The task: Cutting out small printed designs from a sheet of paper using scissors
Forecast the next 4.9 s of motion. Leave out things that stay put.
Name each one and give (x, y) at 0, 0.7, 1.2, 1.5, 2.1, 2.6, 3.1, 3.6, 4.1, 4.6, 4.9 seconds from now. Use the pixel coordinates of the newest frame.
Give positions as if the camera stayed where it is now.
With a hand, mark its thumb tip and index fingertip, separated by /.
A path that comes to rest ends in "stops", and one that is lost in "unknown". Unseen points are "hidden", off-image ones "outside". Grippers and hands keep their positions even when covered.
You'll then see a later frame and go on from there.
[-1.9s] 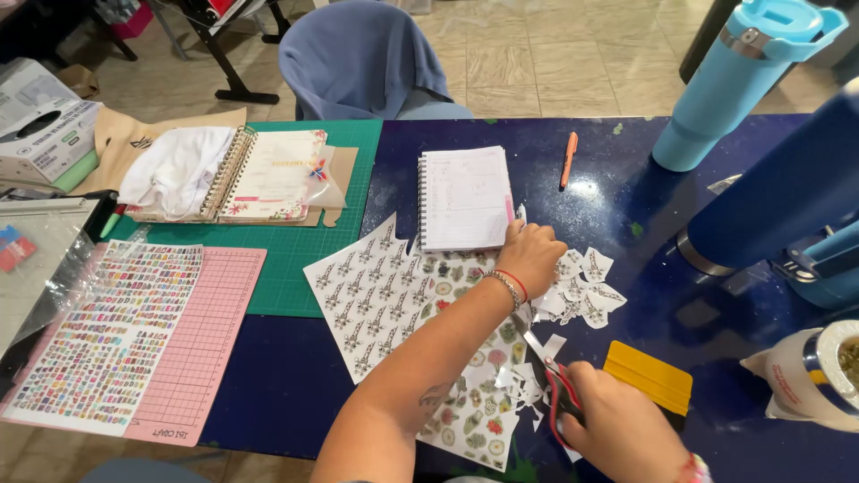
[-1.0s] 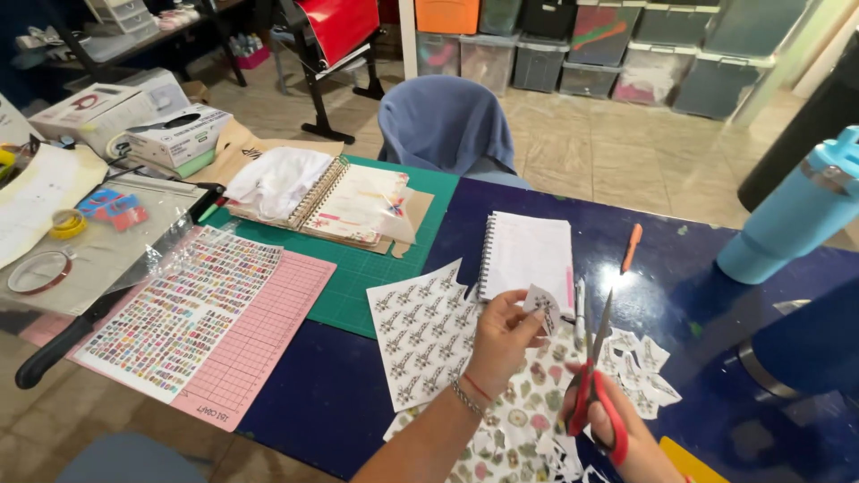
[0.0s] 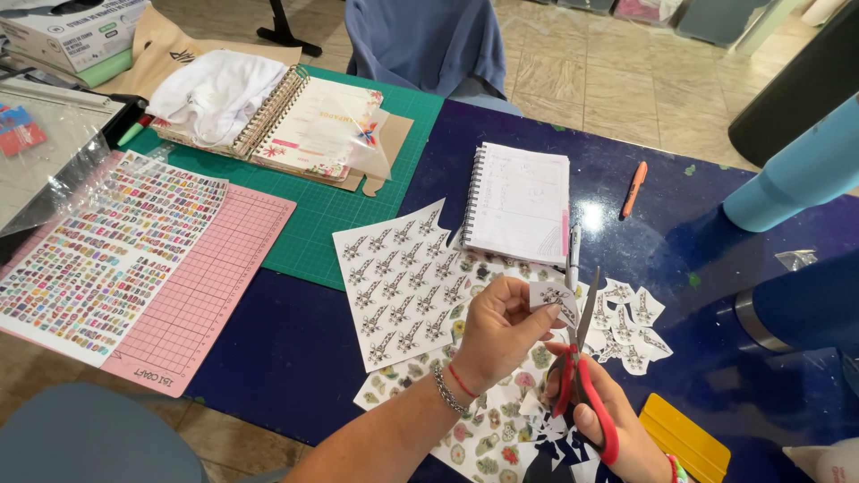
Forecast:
small paper piece with giraffe print: (556, 303) (559, 302) (561, 298) (560, 297) (557, 295) (556, 287) (566, 298) stops
left hand: (556, 311)/(544, 303) (560, 311)/(551, 301) (562, 308)/(553, 300) (562, 306)/(551, 298) (559, 306)/(546, 298) (558, 307)/(532, 288) (570, 316)/(559, 300) (570, 316)/(559, 297) (565, 312)/(545, 280) (564, 310)/(555, 280) (563, 310)/(555, 279)

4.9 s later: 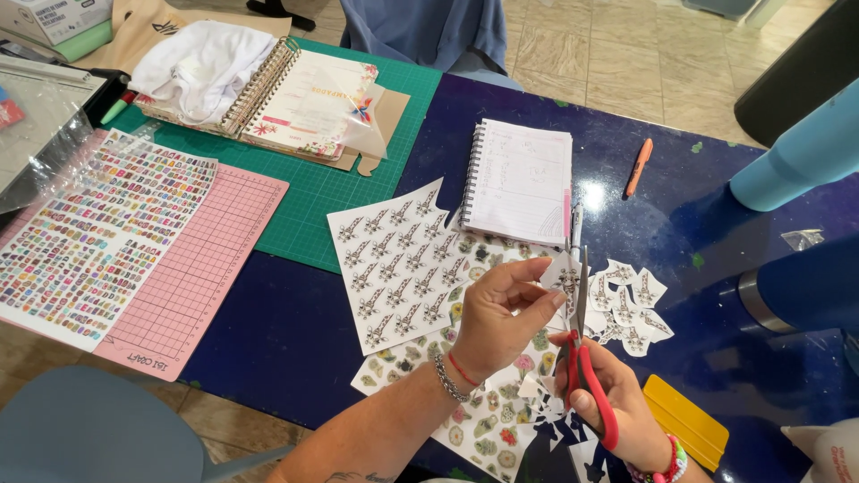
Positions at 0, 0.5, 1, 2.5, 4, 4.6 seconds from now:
small paper piece with giraffe print: (565, 280) (564, 281) (572, 288) (574, 312) (576, 310) (570, 315)
left hand: (559, 299)/(551, 267) (559, 299)/(553, 265) (566, 312)/(562, 276) (565, 315)/(556, 295) (567, 318)/(553, 304) (562, 304)/(558, 290)
right hand: (576, 394)/(551, 339) (575, 393)/(552, 341) (581, 398)/(552, 336) (597, 409)/(555, 359) (591, 400)/(556, 344) (589, 404)/(549, 341)

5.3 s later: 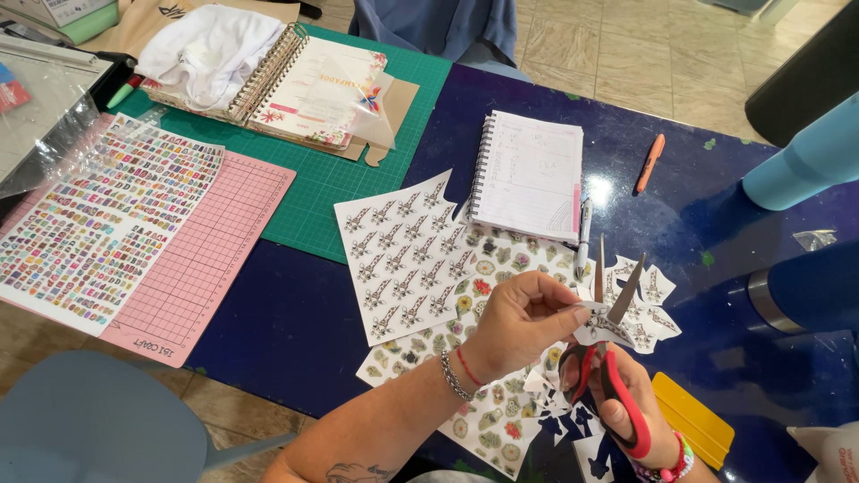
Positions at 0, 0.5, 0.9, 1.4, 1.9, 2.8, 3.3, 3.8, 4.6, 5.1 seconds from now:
small paper piece with giraffe print: (601, 325) (612, 324) (613, 324) (603, 319) (607, 318) (607, 313) (607, 311) (604, 310) (595, 304) (580, 293)
left hand: (584, 314)/(574, 306) (592, 321)/(580, 313) (594, 322)/(581, 317) (585, 310)/(580, 306) (590, 319)/(578, 312) (584, 310)/(583, 305) (595, 316)/(587, 299) (589, 314)/(585, 294) (579, 298)/(576, 279) (568, 284)/(559, 258)
right hand: (608, 402)/(575, 376) (612, 400)/(582, 369) (613, 400)/(577, 359) (606, 395)/(578, 375) (601, 394)/(573, 348) (603, 393)/(574, 352) (604, 390)/(578, 341) (606, 393)/(578, 336) (609, 396)/(577, 337) (603, 398)/(571, 339)

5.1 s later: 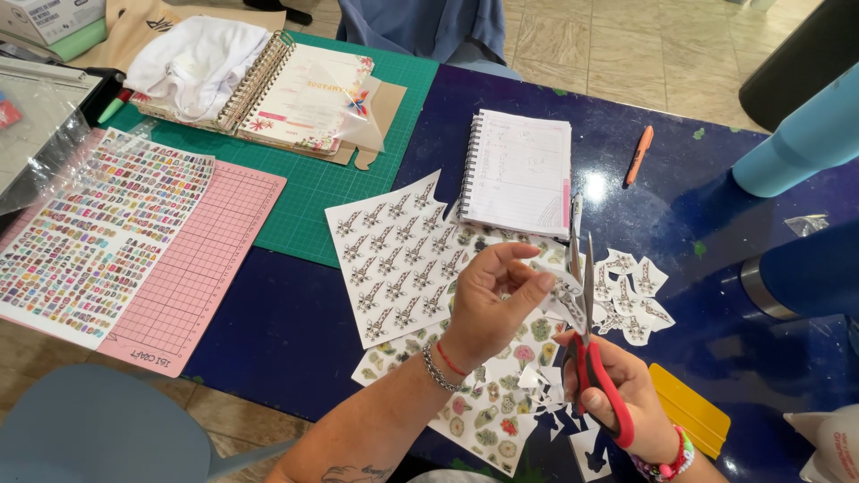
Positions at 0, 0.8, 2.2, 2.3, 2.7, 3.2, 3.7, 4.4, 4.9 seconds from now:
left hand: (549, 281)/(539, 256) (567, 306)/(557, 288) (569, 308)/(561, 293) (569, 308)/(560, 292) (564, 303)/(554, 286) (561, 296)/(551, 279) (557, 291)/(549, 274) (565, 302)/(559, 285) (570, 311)/(568, 296)
right hand: (587, 392)/(556, 336) (586, 395)/(558, 367) (586, 391)/(565, 364) (586, 390)/(565, 364) (587, 391)/(563, 357) (586, 391)/(558, 337) (586, 391)/(552, 334) (581, 390)/(550, 332) (589, 392)/(560, 330)

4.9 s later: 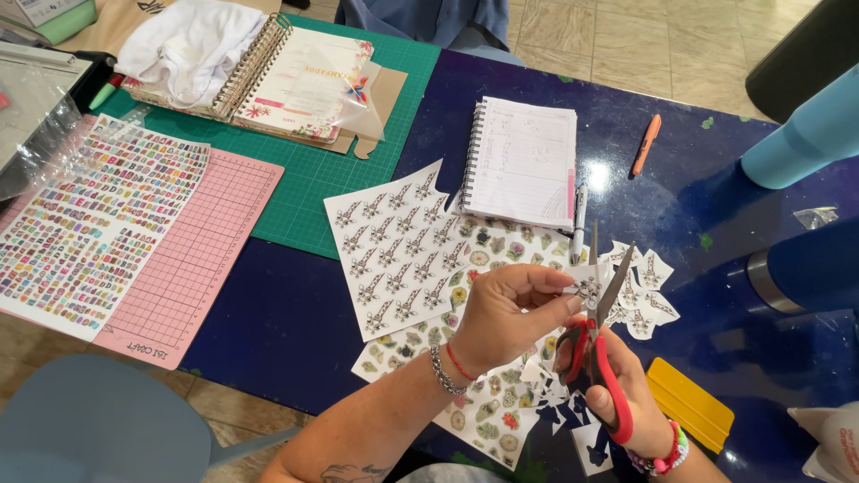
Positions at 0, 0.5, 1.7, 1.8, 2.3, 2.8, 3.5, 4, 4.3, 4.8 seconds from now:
small paper piece with giraffe print: (582, 287) (581, 286) (576, 285) (577, 285) (578, 291) (581, 304) (583, 308) (590, 308) stops
left hand: (576, 305)/(574, 290) (572, 303)/(571, 287) (563, 284)/(563, 272) (563, 285)/(561, 270) (571, 301)/(573, 269) (572, 305)/(563, 288) (576, 308)/(571, 288) (580, 314)/(574, 293) (581, 315)/(574, 295) (578, 308)/(572, 289)
right hand: (595, 389)/(564, 324) (594, 388)/(561, 325) (592, 389)/(557, 331) (591, 390)/(556, 331) (600, 398)/(555, 327) (612, 403)/(561, 359) (607, 397)/(565, 360) (607, 393)/(568, 355) (608, 393)/(569, 352) (609, 389)/(567, 332)

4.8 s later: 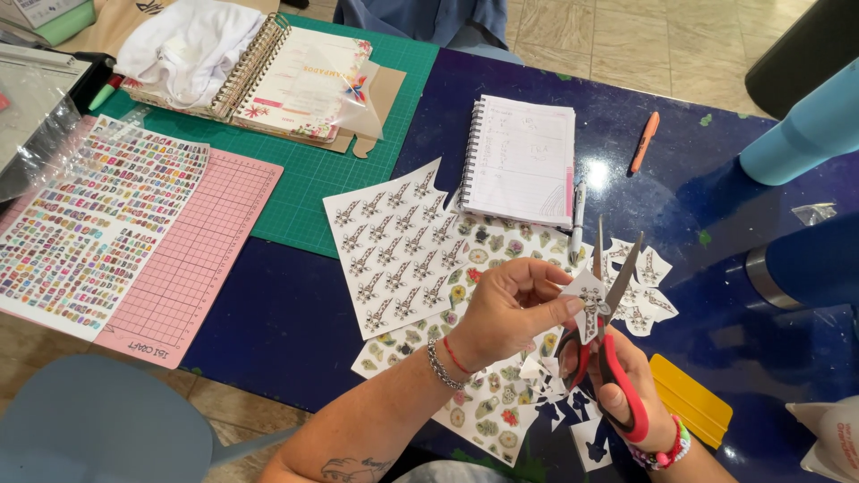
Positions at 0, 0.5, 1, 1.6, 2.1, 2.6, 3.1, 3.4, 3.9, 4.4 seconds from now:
small paper piece with giraffe print: (588, 301) (581, 295) (580, 294) (568, 292) (575, 297) (578, 302) (588, 305) (591, 306) (587, 300) (579, 301)
left hand: (577, 306)/(571, 287) (569, 296)/(562, 282) (568, 295)/(561, 279) (562, 285)/(552, 272) (567, 295)/(563, 283) (570, 299)/(564, 287) (577, 309)/(572, 295) (579, 310)/(573, 294) (574, 301)/(574, 289) (570, 300)/(569, 290)
right hand: (607, 387)/(566, 330) (600, 389)/(568, 361) (600, 388)/(567, 356) (590, 391)/(554, 329) (598, 395)/(561, 364) (602, 393)/(566, 362) (606, 386)/(566, 340) (607, 385)/(571, 344) (606, 385)/(564, 325) (608, 396)/(570, 366)

